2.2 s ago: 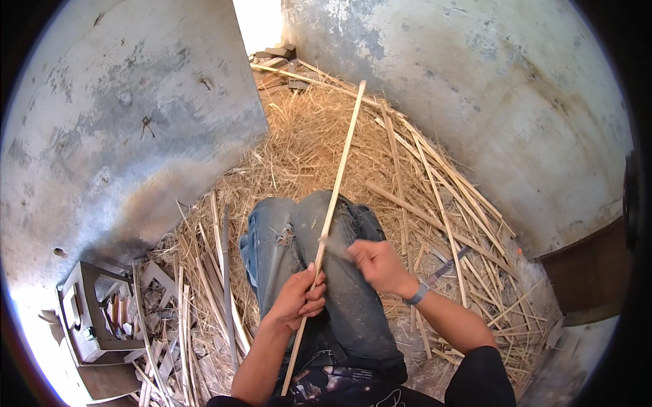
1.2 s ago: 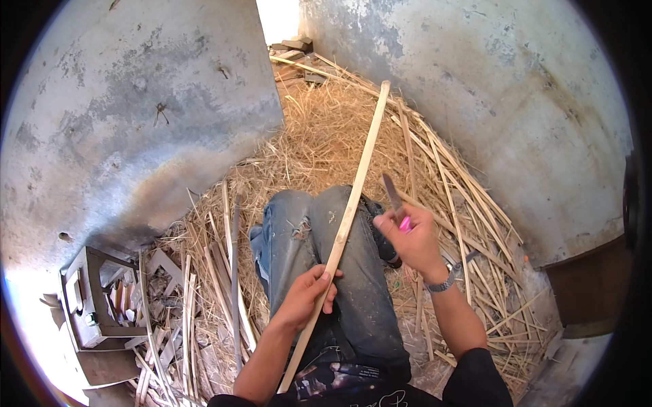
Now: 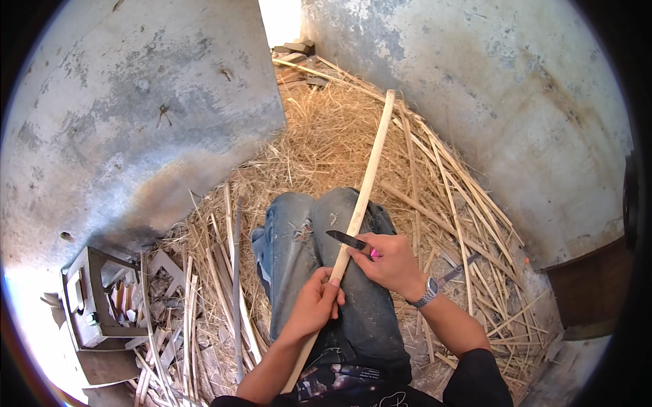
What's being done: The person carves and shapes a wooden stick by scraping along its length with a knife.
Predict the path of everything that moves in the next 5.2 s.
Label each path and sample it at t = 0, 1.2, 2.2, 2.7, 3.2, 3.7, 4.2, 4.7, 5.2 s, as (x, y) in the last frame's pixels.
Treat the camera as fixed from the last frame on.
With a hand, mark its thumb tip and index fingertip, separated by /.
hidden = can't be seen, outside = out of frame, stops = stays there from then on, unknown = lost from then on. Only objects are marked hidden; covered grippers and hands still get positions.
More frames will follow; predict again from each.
long flat wooden stick: (351, 236) (350, 235) (356, 239) (354, 242) (357, 239) (344, 251) stops
knife with pink handle: (359, 245) (382, 179) (353, 239) (395, 182) (389, 197) (405, 159) (388, 186) (409, 157) (411, 154)
left hand: (338, 279)/(344, 276) (328, 302)/(326, 280) (315, 307)/(323, 282) (317, 307)/(325, 281) (319, 302)/(326, 278) (292, 328)/(301, 306) stops
right hand: (353, 252)/(355, 242) (394, 187)/(385, 169) (379, 232)/(361, 214) (399, 202)/(387, 182) (388, 224)/(376, 202) (414, 170)/(407, 146) (401, 186)/(392, 169) (415, 170)/(407, 151) (423, 156)/(413, 135)

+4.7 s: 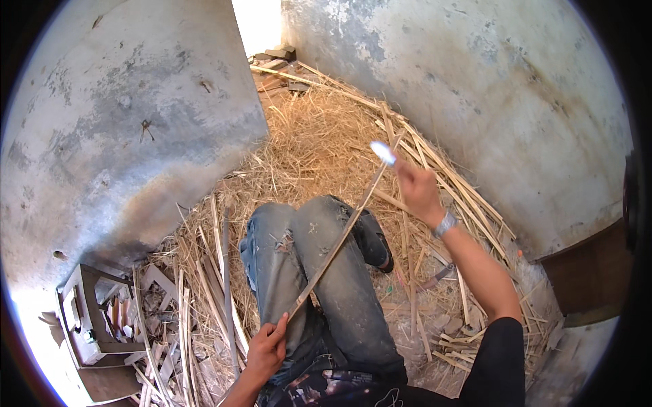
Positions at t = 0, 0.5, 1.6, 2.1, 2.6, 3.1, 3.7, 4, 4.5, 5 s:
long flat wooden stick: (330, 258) (330, 258) (331, 259) (329, 262) (331, 260) (335, 253) (337, 251) (339, 247) (341, 241) (341, 239)
knife with pink handle: (392, 161) (394, 157) (372, 185) (358, 216) (362, 194) (366, 198) (383, 173) (379, 187) (335, 260) (348, 242)
left hand: (283, 334)/(289, 315) (282, 334)/(288, 314) (285, 333)/(291, 313) (288, 338)/(293, 316) (289, 337)/(295, 316) (294, 331)/(300, 308) (299, 327)/(304, 303) (305, 318)/(310, 292) (308, 309)/(313, 282) (315, 300)/(316, 279)
right hand: (398, 173)/(389, 155) (407, 158)/(396, 138) (381, 212)/(364, 190) (375, 212)/(364, 192) (375, 212)/(357, 194) (381, 213)/(367, 189) (384, 201)/(370, 179) (373, 220)/(362, 200) (356, 253)/(341, 234) (352, 259)/(341, 240)

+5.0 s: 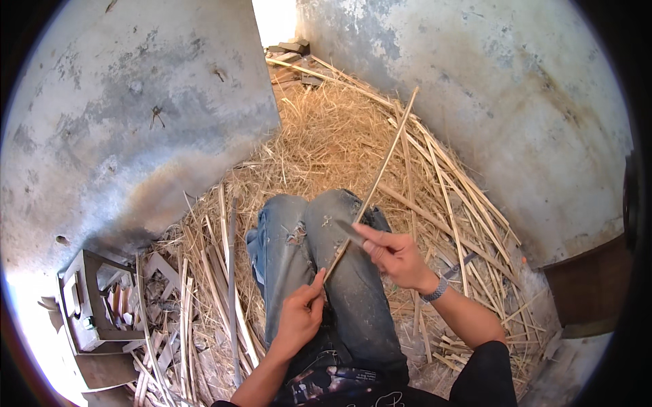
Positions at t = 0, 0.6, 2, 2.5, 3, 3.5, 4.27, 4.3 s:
long flat wooden stick: (350, 235) (350, 235) (350, 235) (344, 237) (345, 236) (344, 236) (336, 253) (336, 253)
knife with pink handle: (360, 238) (367, 209) (370, 215) (376, 198) (342, 246) (327, 268) (392, 154) (396, 152)
left hand: (322, 296)/(324, 274) (318, 299)/(323, 275) (318, 299)/(321, 276) (319, 297)/(319, 277) (318, 297)/(317, 275) (319, 297)/(317, 275) (290, 321)/(291, 303) (291, 322)/(291, 303)
right hand: (363, 255)/(352, 235) (353, 229)/(365, 192) (378, 233)/(369, 208) (369, 224)/(361, 211) (353, 247)/(339, 231) (345, 262)/(331, 244) (393, 162)/(394, 144) (395, 161)/(397, 143)

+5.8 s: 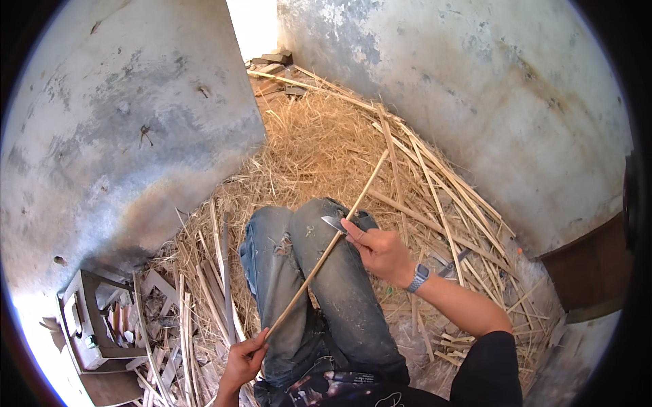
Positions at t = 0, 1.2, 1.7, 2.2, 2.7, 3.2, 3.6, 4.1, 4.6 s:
long flat wooden stick: (315, 271) (319, 265) (322, 261) (321, 261) (323, 262) (323, 261) (325, 259) (325, 255) (329, 251)
knife with pink handle: (344, 229) (387, 156) (387, 168) (367, 193) (393, 148) (392, 163) (354, 196) (363, 185) (320, 234)
left hand: (267, 347)/(267, 331) (277, 339)/(279, 321) (277, 338)/(282, 319) (276, 340)/(281, 321) (277, 339)/(282, 320) (279, 338)/(283, 319) (287, 337)/(287, 320) (297, 329)/(293, 310) (300, 324)/(296, 304)
right hand: (355, 235)/(342, 218) (383, 175)/(376, 165) (396, 180)/(390, 157) (375, 196)/(368, 177) (397, 162)/(388, 144) (387, 192)/(378, 172) (363, 218)/(353, 196) (359, 215)/(350, 194) (319, 252)/(318, 222)

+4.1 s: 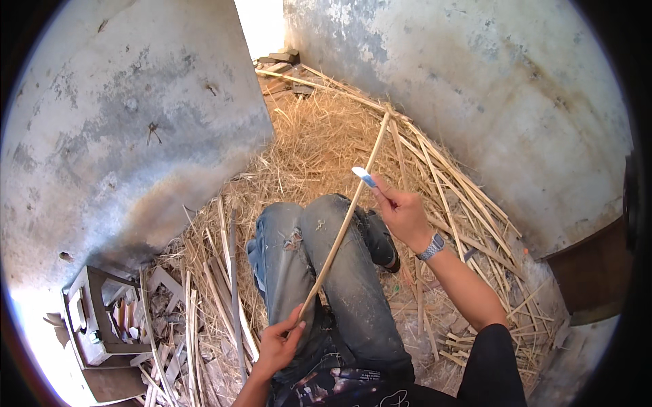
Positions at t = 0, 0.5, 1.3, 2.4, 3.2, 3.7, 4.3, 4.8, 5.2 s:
long flat wooden stick: (333, 252) (337, 249) (326, 268) (326, 261) (325, 263) (326, 258) stops
knife with pink handle: (372, 183) (329, 231) (389, 134) (350, 236) (367, 173) (362, 172) (374, 169) stops
left hand: (303, 326)/(299, 307) (307, 321)/(303, 301) (283, 344)/(281, 326) (297, 327)/(302, 342) (280, 342)/(285, 361) (280, 340)/(284, 359) (282, 338)/(285, 355) (284, 340)/(279, 349) (285, 341)/(281, 347)
right hand: (368, 213)/(358, 192) (327, 249)/(327, 219) (378, 144)/(384, 121) (360, 244)/(352, 230) (373, 183)/(366, 167) (370, 183)/(355, 166) (377, 182)/(362, 163) (383, 180)/(374, 161) (384, 191)/(369, 175)

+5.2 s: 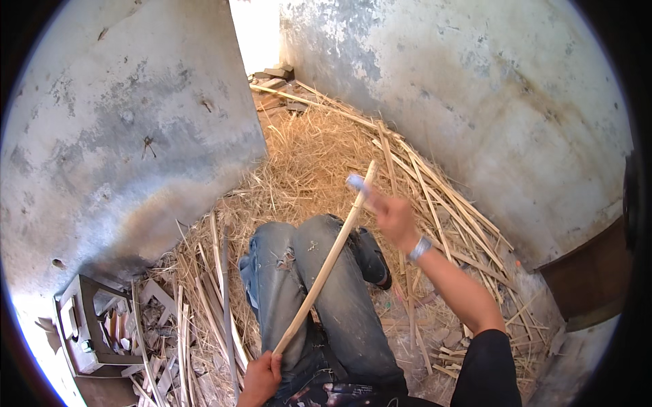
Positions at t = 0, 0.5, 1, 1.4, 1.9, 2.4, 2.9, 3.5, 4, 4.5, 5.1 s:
long flat wooden stick: (322, 276) (320, 277) (323, 268) (324, 265) (323, 271) (321, 275) (317, 273) (308, 288) (308, 290) (310, 288) (313, 279)
knife with pink handle: (365, 189) (352, 204) (328, 265) (341, 242) (344, 208) (360, 192) (324, 279) (336, 217) (331, 228) (331, 238) (328, 227)
left hand: (278, 356)/(274, 363) (283, 351)/(278, 360) (295, 330)/(291, 342) (297, 320)/(293, 334) (292, 329)/(292, 354) (292, 328)/(289, 352) (295, 319)/(288, 341) (277, 376)/(267, 392) (279, 382)/(266, 393) (283, 381)/(273, 394) (290, 357)/(275, 377)
right hand: (375, 210)/(361, 194) (369, 215)/(356, 198) (351, 262)/(329, 249) (354, 245)/(335, 228) (359, 215)/(346, 199) (365, 207)/(351, 185) (337, 286)/(316, 271) (347, 218)/(332, 203) (346, 229)/(326, 215) (345, 249)/(328, 229) (346, 235)/(329, 216)

